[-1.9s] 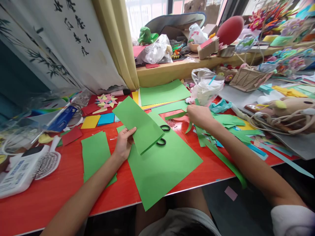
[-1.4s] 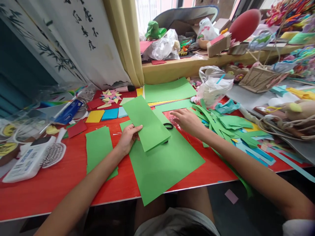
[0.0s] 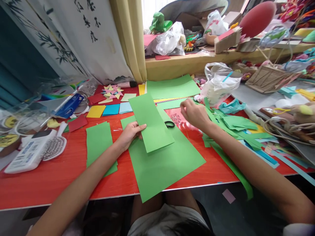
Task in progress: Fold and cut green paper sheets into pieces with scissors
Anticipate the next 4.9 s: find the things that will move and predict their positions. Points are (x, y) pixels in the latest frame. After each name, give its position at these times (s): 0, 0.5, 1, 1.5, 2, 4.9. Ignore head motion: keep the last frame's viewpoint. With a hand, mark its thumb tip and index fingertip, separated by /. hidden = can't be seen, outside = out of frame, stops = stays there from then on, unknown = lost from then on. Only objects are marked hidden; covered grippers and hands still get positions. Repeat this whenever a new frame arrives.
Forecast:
creased green paper sheet: (152, 124) (158, 129) (164, 130) (164, 136) (168, 141) (161, 144)
green paper rectangle: (151, 122) (157, 126) (142, 122) (135, 138) stops
left hand: (148, 125)/(143, 129) (151, 128)/(149, 129) (135, 119)/(133, 115) (136, 118)/(138, 113) (139, 124)/(140, 119) (138, 130)/(138, 127)
right hand: (183, 107)/(182, 108) (163, 132)/(168, 136) (167, 126)/(176, 131) (164, 131)/(180, 131) (166, 127)/(173, 133) (168, 129)/(162, 127)

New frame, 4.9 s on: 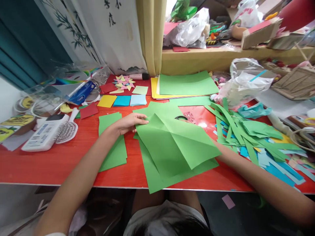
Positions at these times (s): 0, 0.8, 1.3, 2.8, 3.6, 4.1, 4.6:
creased green paper sheet: (172, 141) (170, 150) (170, 151) (179, 176) (175, 182) (177, 181) (179, 181)
black-handled scissors: (181, 119) (187, 119) (195, 115) stops
left hand: (150, 124)/(149, 120) (153, 129)/(152, 127) (152, 127)/(151, 127) (172, 140)/(170, 142) stops
right hand: (182, 126)/(174, 124) (193, 122)/(190, 117) (187, 128)/(179, 119) (174, 141)/(171, 138) (174, 141)/(172, 145) stops

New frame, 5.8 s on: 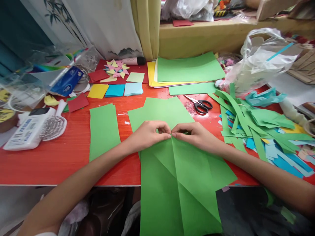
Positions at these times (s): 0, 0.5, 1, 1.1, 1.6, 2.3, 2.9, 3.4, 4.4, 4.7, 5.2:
creased green paper sheet: (177, 179) (175, 178) (175, 178) (176, 178) (178, 179) (178, 176) (183, 177) (184, 178) (181, 178) stops
left hand: (172, 135)/(170, 137) (172, 134)/(169, 136) (174, 136)/(170, 136) (174, 138)/(170, 137) (175, 139)/(170, 139) (174, 134)/(170, 135) (174, 132)/(171, 135) (177, 133)/(174, 135) (176, 137)/(172, 138) (176, 139)/(172, 136) (176, 142)/(169, 142)

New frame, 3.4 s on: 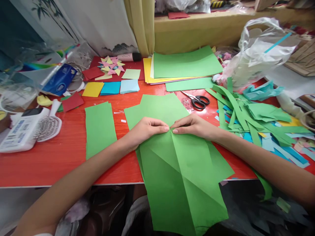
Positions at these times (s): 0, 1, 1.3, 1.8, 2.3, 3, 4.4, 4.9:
left hand: (173, 130)/(171, 131) (173, 134)/(169, 135) (173, 135)/(169, 133) (173, 139)/(167, 139) (173, 138)/(167, 137) (173, 141)/(167, 140) (173, 144)/(167, 141) (173, 144)/(167, 143)
right hand: (174, 133)/(167, 133) (173, 134)/(171, 138) (173, 134)/(173, 137) (172, 137)/(171, 140) (174, 138)/(177, 140) (173, 138)/(173, 142) (173, 141)/(182, 142) (173, 142)/(184, 143)

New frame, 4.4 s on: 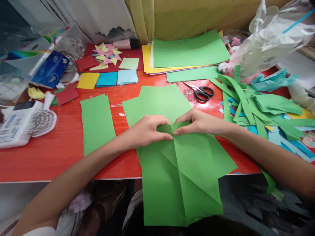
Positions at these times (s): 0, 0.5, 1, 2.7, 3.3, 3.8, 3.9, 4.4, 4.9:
creased green paper sheet: (179, 170) (179, 171) (179, 171) (175, 101) (162, 118) (168, 145) (167, 147) (174, 167) (174, 170)
left hand: (174, 138)/(168, 135) (174, 138)/(168, 137) (174, 137)/(167, 136) (142, 98)/(141, 96) (128, 74)/(141, 86) (153, 108)/(158, 98) (148, 106)/(155, 98) (169, 123)/(168, 124) (170, 123)/(169, 126)

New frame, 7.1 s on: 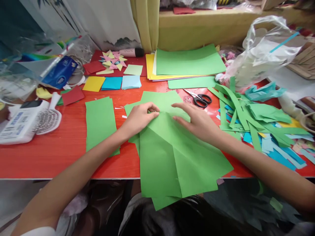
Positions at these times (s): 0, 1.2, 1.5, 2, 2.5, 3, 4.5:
creased green paper sheet: (173, 147) (172, 143) (172, 144) (172, 145) (172, 145) (170, 138) (170, 141)
left hand: (158, 113)/(159, 113) (144, 116)/(141, 116) (144, 117)/(140, 118) (144, 118)/(141, 119) (145, 119)/(141, 119) (143, 108)/(142, 109) (147, 111)/(141, 118)
right hand: (174, 118)/(171, 107) (168, 123)/(163, 111) unknown

